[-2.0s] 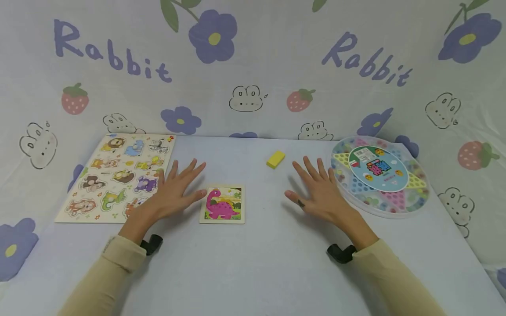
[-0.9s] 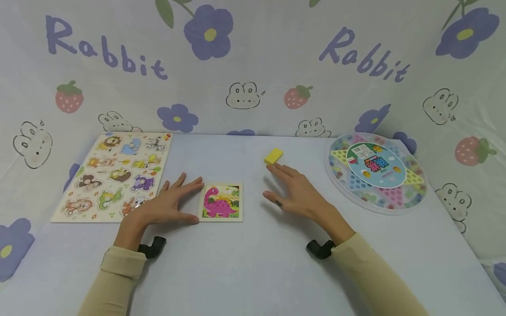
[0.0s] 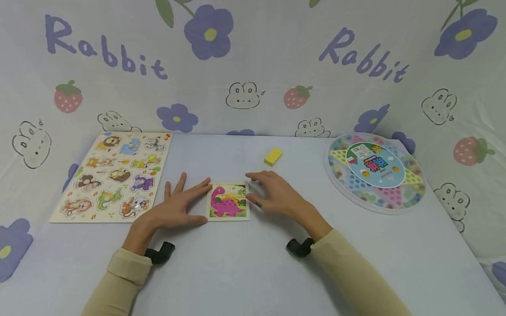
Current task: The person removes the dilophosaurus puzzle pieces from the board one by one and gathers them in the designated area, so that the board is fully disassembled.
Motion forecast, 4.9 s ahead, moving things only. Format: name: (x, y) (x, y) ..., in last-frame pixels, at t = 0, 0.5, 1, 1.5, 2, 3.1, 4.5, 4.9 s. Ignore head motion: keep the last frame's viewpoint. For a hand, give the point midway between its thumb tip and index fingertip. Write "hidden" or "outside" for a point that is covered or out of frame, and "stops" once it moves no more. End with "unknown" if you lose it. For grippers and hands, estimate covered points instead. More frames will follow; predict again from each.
right hand: (251, 184) (237, 187) (228, 186) stops

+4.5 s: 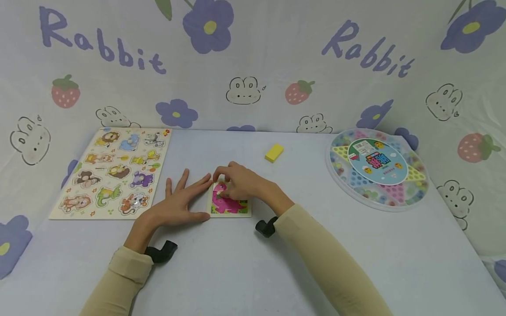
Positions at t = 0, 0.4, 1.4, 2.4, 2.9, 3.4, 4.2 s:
jigsaw piece with pink dinosaur head: (219, 187) (220, 187) (219, 186) (222, 186) (238, 182) (261, 188) (264, 188)
right hand: (225, 186) (225, 186) (228, 180) (232, 178) (248, 176) (267, 180) (269, 180)

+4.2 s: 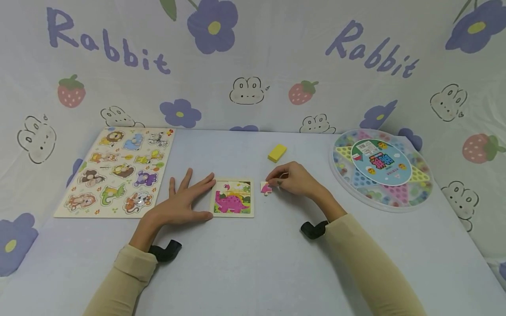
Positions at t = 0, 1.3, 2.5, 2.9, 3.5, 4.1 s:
right hand: (272, 180) (260, 179) (237, 187) (237, 187) (237, 187) (239, 180)

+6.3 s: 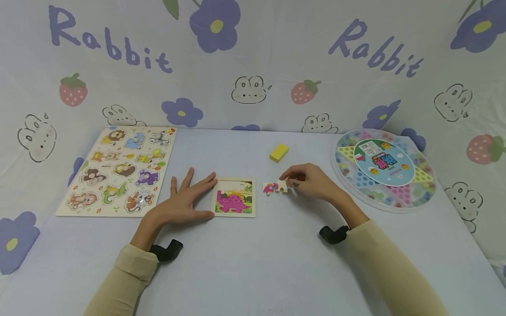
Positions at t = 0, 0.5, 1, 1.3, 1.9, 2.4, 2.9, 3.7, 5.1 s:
right hand: (286, 179) (289, 182) (288, 182) (288, 182) (288, 182) (287, 182) (270, 180) (250, 189) (250, 186)

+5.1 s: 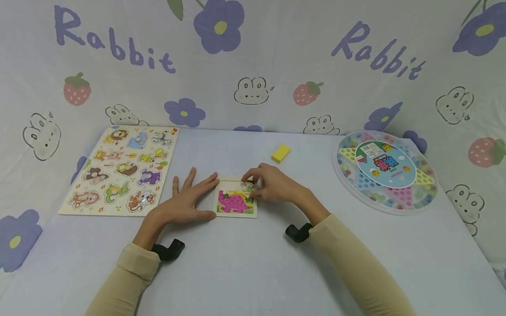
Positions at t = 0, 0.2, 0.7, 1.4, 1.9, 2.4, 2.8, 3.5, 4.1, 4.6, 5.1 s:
jigsaw piece with green leaves: (249, 186) (249, 185) (249, 186) (255, 186) (277, 185) (300, 190) stops
right hand: (251, 186) (252, 181) (254, 181) (261, 179) (281, 179) (303, 183) (304, 185) (303, 186) (302, 184) (282, 180) (256, 185)

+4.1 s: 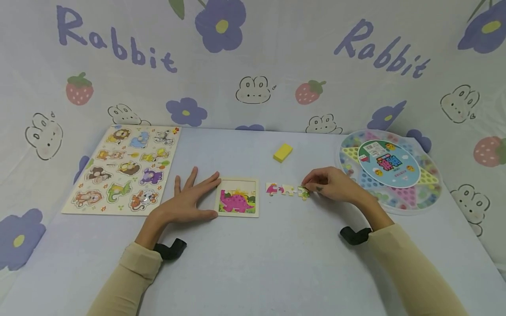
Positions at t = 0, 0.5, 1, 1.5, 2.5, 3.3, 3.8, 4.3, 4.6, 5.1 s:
right hand: (304, 184) (284, 180) (257, 184) (243, 189) (241, 190) (240, 190) (235, 193) stops

